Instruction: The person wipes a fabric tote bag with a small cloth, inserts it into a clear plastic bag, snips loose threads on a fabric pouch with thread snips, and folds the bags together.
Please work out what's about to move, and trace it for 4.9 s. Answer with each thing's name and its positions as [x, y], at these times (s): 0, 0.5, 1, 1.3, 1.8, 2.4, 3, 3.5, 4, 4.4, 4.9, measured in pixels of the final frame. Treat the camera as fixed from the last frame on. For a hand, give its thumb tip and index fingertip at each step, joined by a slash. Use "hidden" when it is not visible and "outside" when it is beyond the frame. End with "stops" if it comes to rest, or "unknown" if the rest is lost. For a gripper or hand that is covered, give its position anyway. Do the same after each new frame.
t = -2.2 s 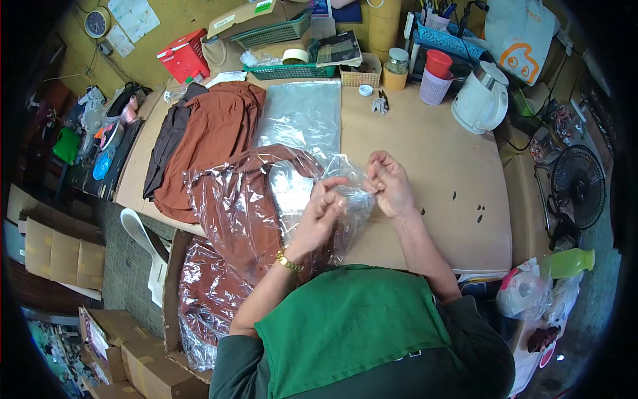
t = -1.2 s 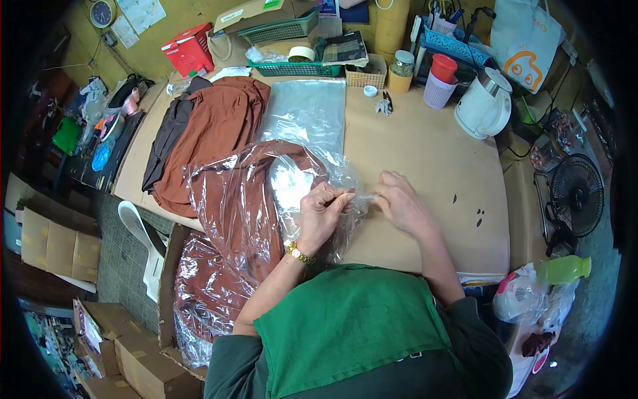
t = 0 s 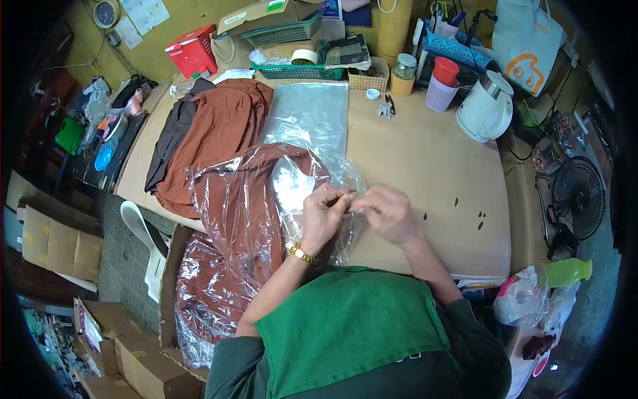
rust tote bag in clear plastic wrapper: [262, 207] [263, 210] [263, 209] [262, 209] [261, 208] [359, 188] [360, 188] [341, 162] [326, 197] stops
left hand: [348, 196]/[349, 196] [358, 209]/[357, 204] [354, 210]/[353, 201] [356, 209]/[345, 193] [363, 205]/[365, 197] [326, 204]/[306, 177] [313, 221]/[290, 183] [241, 189]/[233, 170] [299, 197]/[279, 168] unknown
right hand: [357, 207]/[359, 205] [358, 194]/[361, 190] [366, 205]/[362, 198] [364, 208]/[368, 209] [373, 200]/[371, 204] [402, 198]/[408, 200] [430, 194]/[447, 180] [469, 124]/[462, 109] [437, 159]/[439, 155] [429, 144]/[425, 143] [459, 180]/[463, 174]

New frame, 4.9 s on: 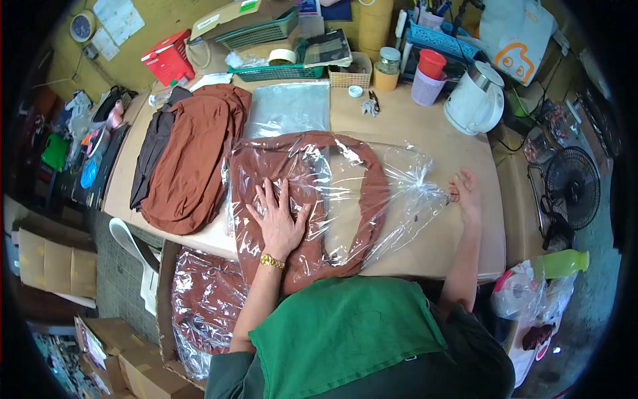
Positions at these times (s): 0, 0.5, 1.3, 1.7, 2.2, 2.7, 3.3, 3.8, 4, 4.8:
rust tote bag in clear plastic wrapper: [311, 207] [345, 169] [344, 199] [341, 197] [357, 193] [356, 194] [355, 195] [353, 196] stops
left hand: [309, 207]/[284, 181] [338, 77]/[346, 69] [223, 236]/[211, 220] [228, 203]/[230, 202] [219, 192]/[226, 191] [236, 226]/[206, 208] [294, 180]/[276, 158] [392, 222]/[386, 177] [391, 237]/[381, 195] [236, 245]/[222, 225]
right hand: [450, 178]/[454, 170] [469, 158]/[443, 140] [366, 197]/[371, 170] [384, 119]/[393, 120] [353, 158]/[361, 134] [353, 158]/[365, 131] [353, 151]/[360, 128] [350, 158]/[358, 130] [350, 158]/[358, 130] [406, 189]/[403, 173]

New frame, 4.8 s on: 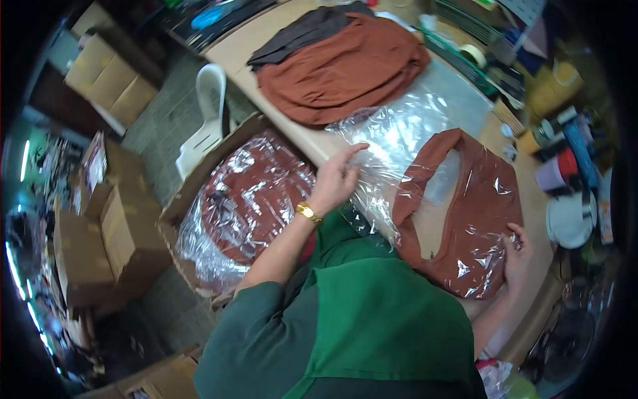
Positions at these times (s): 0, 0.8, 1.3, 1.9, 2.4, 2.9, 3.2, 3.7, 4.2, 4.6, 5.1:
rust tote bag in clear plastic wrapper: [451, 209] [255, 201] [267, 199] stops
rust fabric bag with dark lining: [341, 68] [341, 68] [341, 68] [343, 65] [381, 74] [454, 216] [458, 216] [450, 216] [469, 232] stops
black thread snips: [514, 147] [514, 147] [514, 150] [511, 159] [532, 195] [483, 226] [479, 214] [458, 202] [483, 181] [477, 197] [464, 209]
left hand: [355, 169]/[358, 143] [214, 246]/[209, 242] [171, 201]/[166, 199] [368, 95]/[358, 84] [453, 117]/[448, 119] [403, 207]/[412, 195] [441, 245]/[459, 225] [428, 104]/[408, 85] [468, 210]/[474, 187] [431, 137]/[436, 138] [457, 178]/[461, 178]
right hand: [506, 237]/[511, 224] [364, 169]/[362, 162] [515, 162]/[519, 161] [514, 164]/[516, 162] [528, 193]/[537, 183] [483, 223]/[483, 227] [482, 208]/[482, 208] [461, 202]/[464, 208] [485, 190]/[484, 169] [477, 193]/[486, 203] [468, 205]/[478, 216]

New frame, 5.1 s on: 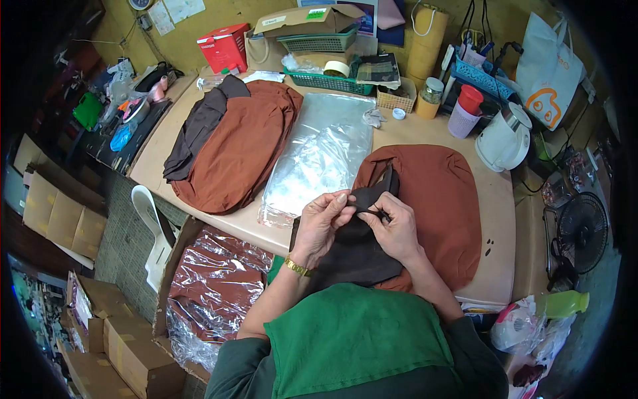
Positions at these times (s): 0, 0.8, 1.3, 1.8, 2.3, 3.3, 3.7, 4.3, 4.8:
rust fabric bag with dark lining: [395, 223] [394, 224] [393, 223] [393, 221] [396, 221] [397, 214] [398, 207] [416, 199] [419, 192]
black thread snips: [375, 212] [369, 212] [395, 198] [393, 208] [403, 208] [475, 118] [441, 141] [393, 173] [359, 194]
left hand: [341, 196]/[347, 193] [341, 197]/[350, 209] [349, 202]/[355, 215] [367, 206]/[362, 188] [362, 207]/[358, 190] [340, 209]/[336, 212] [308, 196]/[303, 209] [271, 201]/[275, 214] [338, 244]/[331, 245]
right hand: [362, 212]/[376, 215] [373, 219]/[374, 206] [386, 185]/[395, 187] [371, 199]/[378, 209] [382, 195]/[388, 209] [464, 106]/[456, 100] [402, 202]/[396, 181] [426, 180]/[419, 167] [359, 194]/[355, 184]

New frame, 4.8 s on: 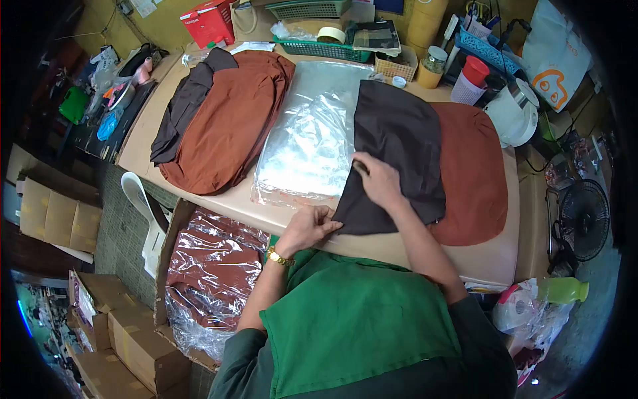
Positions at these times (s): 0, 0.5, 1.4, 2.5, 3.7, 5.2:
black thread snips: [360, 167] [375, 176] [382, 185] [385, 197] [396, 179] [365, 163]
left hand: [339, 222]/[330, 223] [314, 226]/[314, 225] [306, 196]/[314, 199] [330, 199]/[334, 203] [246, 216]/[259, 208] [334, 209]/[325, 190]
right hand: [359, 167]/[355, 156] [354, 175]/[361, 177] [370, 184]/[376, 182] [364, 202]/[372, 181] [385, 183]/[399, 167] [346, 157]/[353, 157]

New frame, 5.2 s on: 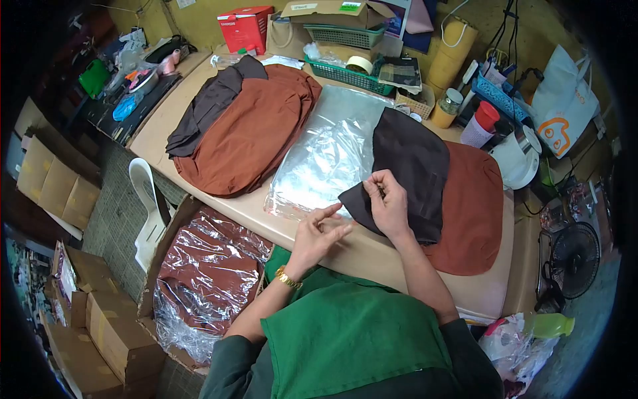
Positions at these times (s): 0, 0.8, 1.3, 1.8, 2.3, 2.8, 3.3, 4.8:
rust fabric bag with dark lining: [431, 191] [435, 191] [437, 193] [423, 195] [422, 199] [422, 203] [427, 202] [418, 199]
black thread snips: [381, 190] [360, 204] [359, 207] [398, 201] [384, 223] [386, 228] [387, 222] [390, 227]
left hand: [347, 228]/[339, 210] [335, 197]/[343, 205] [342, 203]/[348, 211] [330, 219]/[330, 228] [312, 212]/[310, 220] [349, 238]/[339, 240] [345, 225]/[341, 229] [256, 202]/[270, 217]
right hand: [365, 182]/[371, 183] [368, 212]/[369, 200] [370, 213]/[369, 208] [380, 205]/[391, 187] [382, 226]/[383, 210] [384, 230]/[386, 214] [368, 217]/[370, 221] [376, 222]/[377, 225]

